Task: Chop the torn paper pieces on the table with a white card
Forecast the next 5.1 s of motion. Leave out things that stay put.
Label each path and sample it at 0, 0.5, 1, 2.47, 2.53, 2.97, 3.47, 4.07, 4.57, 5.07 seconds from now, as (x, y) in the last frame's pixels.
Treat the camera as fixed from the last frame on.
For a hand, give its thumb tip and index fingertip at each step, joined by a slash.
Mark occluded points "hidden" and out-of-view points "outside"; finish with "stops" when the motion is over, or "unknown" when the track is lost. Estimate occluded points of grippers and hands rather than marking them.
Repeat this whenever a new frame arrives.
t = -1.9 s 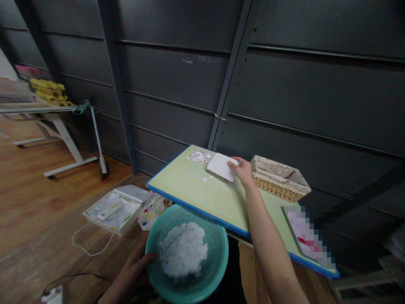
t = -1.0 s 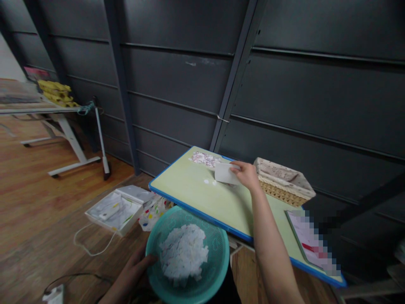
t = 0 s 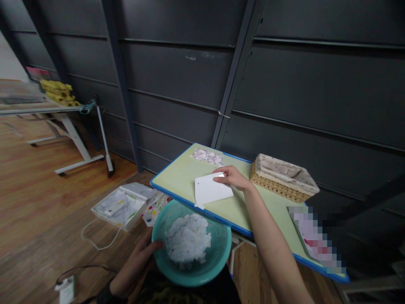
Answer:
white card: (213, 188) (212, 188) (236, 187) (224, 198) (226, 198) (226, 197) (226, 196) (226, 196) (226, 200) (227, 201)
right hand: (215, 180)/(213, 177) (217, 177)/(214, 173) (221, 166)/(220, 171) (212, 174)/(214, 178) (213, 174)/(213, 177) (209, 174)/(212, 178) unknown

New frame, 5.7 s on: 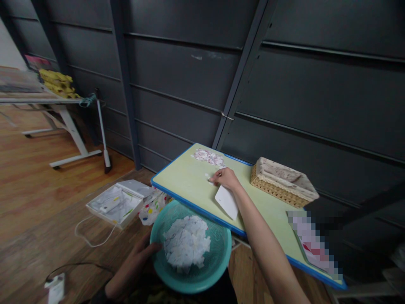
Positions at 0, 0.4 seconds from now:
white card: (227, 202) (229, 187)
right hand: (211, 179)/(213, 181) (243, 159)/(237, 168)

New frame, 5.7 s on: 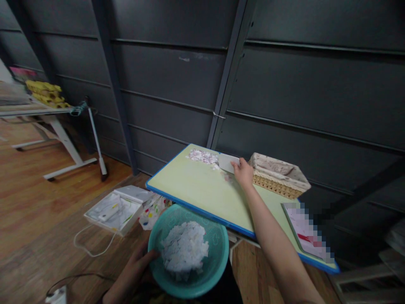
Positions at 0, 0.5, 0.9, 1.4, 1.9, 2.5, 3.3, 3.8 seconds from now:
white card: (228, 163) (227, 164) (229, 166) (224, 168) (220, 169) (224, 171) stops
right hand: (234, 162)/(236, 164) (231, 162)/(233, 165) (234, 162)/(235, 163) (230, 165)/(232, 168) (226, 165)/(227, 167) (228, 166)/(229, 167) (228, 166)/(229, 167) (230, 165)/(232, 169)

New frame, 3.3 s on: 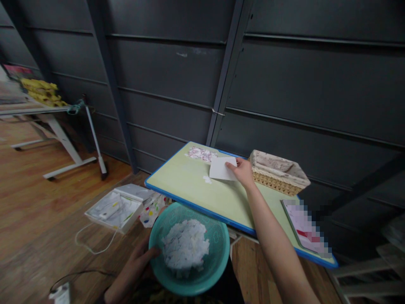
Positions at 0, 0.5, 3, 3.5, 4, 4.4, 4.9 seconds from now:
white card: (223, 169) (225, 167) (222, 174) (221, 173) (217, 178) (208, 183) (215, 181)
teal plastic basket of paper scraps: (189, 248) (189, 248) (188, 244) (189, 239) stops
small bunch of torn paper pieces: (208, 179) (208, 179) (205, 183) (205, 185) (202, 191) (191, 208) hidden
left hand: (164, 245)/(162, 229) (164, 242)/(163, 225) (164, 241)/(161, 222) (162, 237)/(163, 221) (162, 236)/(162, 221) (163, 238)/(162, 221) (162, 238)/(158, 220)
right hand: (227, 163)/(228, 165) (230, 163)/(232, 166) (227, 168)/(228, 168) (224, 169)/(226, 169) (219, 173)/(220, 173) (211, 178)/(210, 176) (215, 176)/(216, 174)

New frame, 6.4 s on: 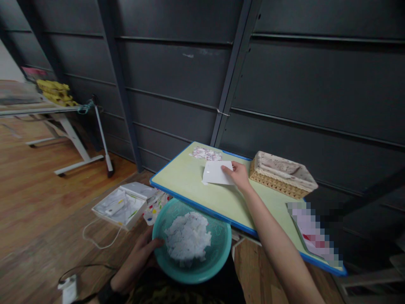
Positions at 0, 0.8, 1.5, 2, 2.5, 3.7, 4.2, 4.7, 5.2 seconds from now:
white card: (218, 173) (222, 176) (216, 173) (216, 179) (214, 179) (187, 186) (216, 170) (215, 161) (230, 164)
teal plastic basket of paper scraps: hidden (191, 238) (191, 238) (192, 239) (192, 239) (189, 242) (190, 245) (192, 246) (193, 248)
right hand: (222, 167)/(224, 168) (225, 169)/(226, 170) (221, 168)/(222, 169) (220, 173)/(220, 171) (219, 172)/(217, 171) (191, 201)/(187, 198) (220, 177)/(217, 175) (218, 166)/(217, 167) (235, 165)/(235, 167)

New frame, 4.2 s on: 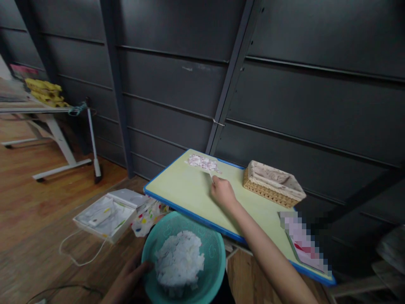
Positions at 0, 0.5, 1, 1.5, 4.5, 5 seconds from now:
white card: (211, 178) (210, 169) (226, 173) (223, 168) stops
left hand: (154, 257)/(156, 238) (155, 260)/(153, 241) (158, 264)/(157, 242) (157, 264)/(158, 244) unknown
right hand: (215, 185)/(212, 184) (214, 174)/(212, 176) (230, 173)/(229, 175) (228, 166)/(228, 167) stops

